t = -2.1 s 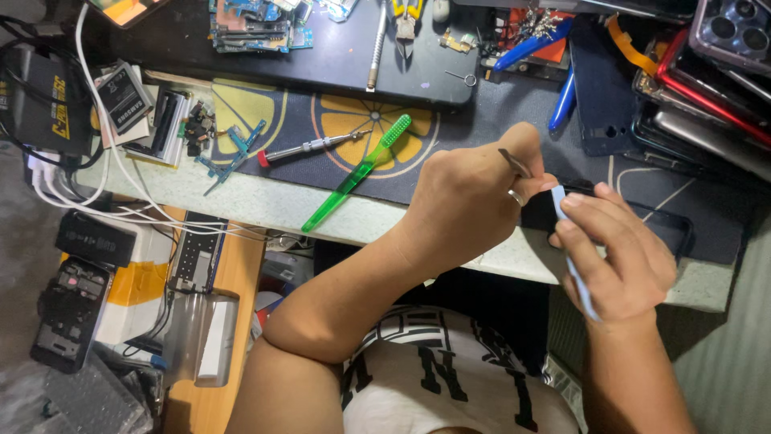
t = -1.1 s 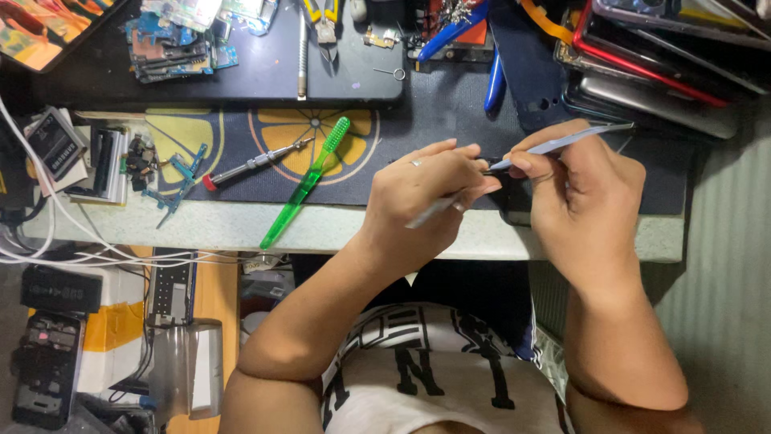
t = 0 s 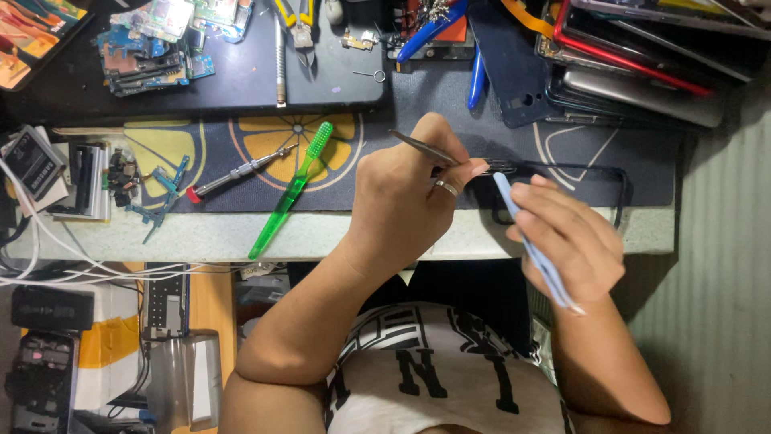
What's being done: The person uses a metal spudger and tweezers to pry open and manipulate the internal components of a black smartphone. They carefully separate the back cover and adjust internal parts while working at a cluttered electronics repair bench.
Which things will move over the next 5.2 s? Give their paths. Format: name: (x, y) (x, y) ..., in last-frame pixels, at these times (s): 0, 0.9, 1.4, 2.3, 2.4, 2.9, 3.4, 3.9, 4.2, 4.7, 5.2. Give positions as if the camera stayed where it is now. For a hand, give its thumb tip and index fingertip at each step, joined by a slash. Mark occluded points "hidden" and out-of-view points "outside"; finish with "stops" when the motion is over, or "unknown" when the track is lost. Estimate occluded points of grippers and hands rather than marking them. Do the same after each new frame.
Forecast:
metal tweezers: (426, 148) (444, 155) (442, 166) (443, 158) (436, 153) (439, 152) (444, 159) (450, 190) (440, 220) (430, 205) (427, 248)
light blue spudger: (535, 244) (511, 238) (538, 199) (561, 170) (573, 174) (597, 218) (570, 231) (588, 174) (577, 164) (576, 171) (579, 176)
opened black smartphone: (455, 171) hidden hidden hidden hidden (457, 169) (454, 171) (446, 179) stops
left hand: (485, 160)/(454, 161) (478, 162)/(453, 165) (478, 168)/(456, 171) (479, 160)/(460, 158) (477, 154)/(458, 155) (478, 158)/(462, 159) (481, 163)/(462, 165) (480, 184)/(461, 181) (477, 195)/(463, 192) (471, 190)/(459, 186) (470, 203)/(464, 196)
right hand: (503, 221)/(522, 207) (488, 230)/(497, 210) (503, 173)/(504, 172) (518, 157)/(522, 164) (529, 167)/(540, 163) (560, 198)/(573, 191) (535, 193)/(542, 195) (551, 169)/(557, 171) (537, 164)/(541, 173) stops

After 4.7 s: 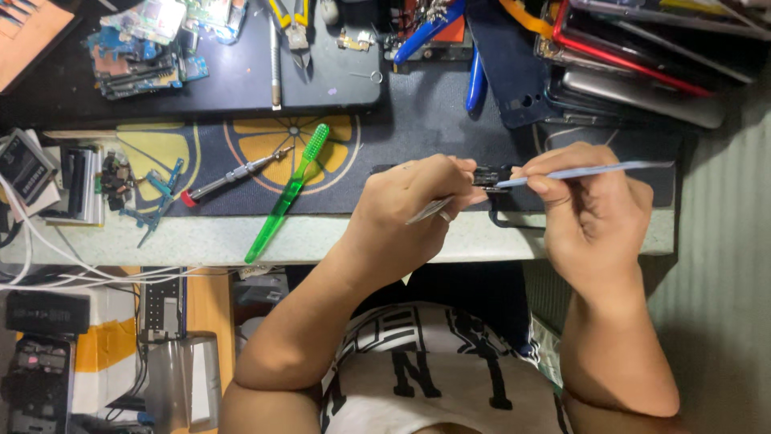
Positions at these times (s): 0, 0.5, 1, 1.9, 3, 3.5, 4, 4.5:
metal tweezers: (431, 209) (430, 252) (441, 137) (443, 151) (451, 164) (449, 174) (391, 206) (373, 218)
light blue spudger: (582, 171) (585, 176) (620, 217) (504, 256) (534, 190) (543, 155) (548, 165) (549, 209)
opened black smartphone: (443, 180) (446, 181) (455, 178) (449, 184) hidden hidden (431, 182) (431, 189)
left hand: (473, 192)/(461, 189) (473, 205)/(467, 199) (486, 170)/(459, 159) (491, 173)/(460, 171) (473, 171)/(458, 172) (477, 172)/(453, 180) (437, 191)/(430, 191) (412, 202)/(404, 200)
right hand: (536, 167)/(542, 173) (541, 170)/(547, 171) (588, 212)/(599, 196) (485, 222)/(501, 241) (506, 182)/(499, 174) (506, 160)/(509, 167) (512, 165)/(506, 168) (514, 188)/(515, 188)

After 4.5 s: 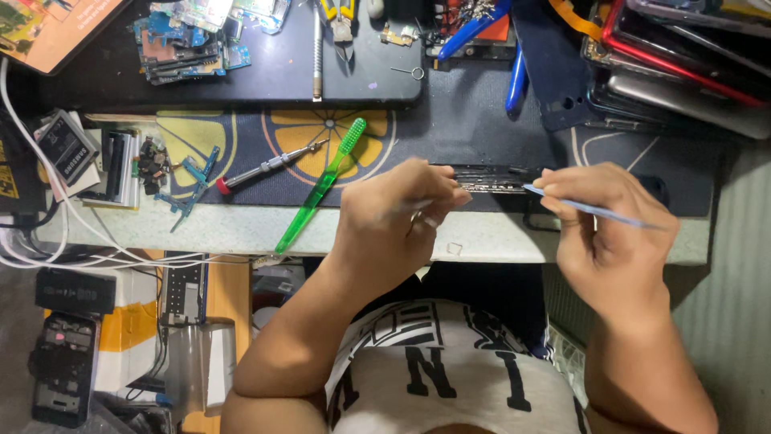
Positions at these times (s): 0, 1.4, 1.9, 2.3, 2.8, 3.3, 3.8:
metal tweezers: (412, 206) (428, 326) (438, 253) (439, 222) (438, 225) (442, 222) (452, 199)
light blue spudger: (590, 209) (559, 280) (573, 331) (580, 290) (567, 273) (580, 248) (590, 236)
left hand: (451, 193)/(445, 190) (492, 254)/(476, 249) (491, 210)/(498, 208) (493, 193)/(482, 203) (495, 196)/(485, 202) (487, 197)/(487, 199) (498, 191)/(483, 195)
right hand: (555, 186)/(557, 186) (533, 237)/(546, 231) (545, 283)/(559, 280) (546, 264)/(573, 256) (534, 250)/(559, 239) (548, 214)/(558, 212) (548, 215)/(557, 212)

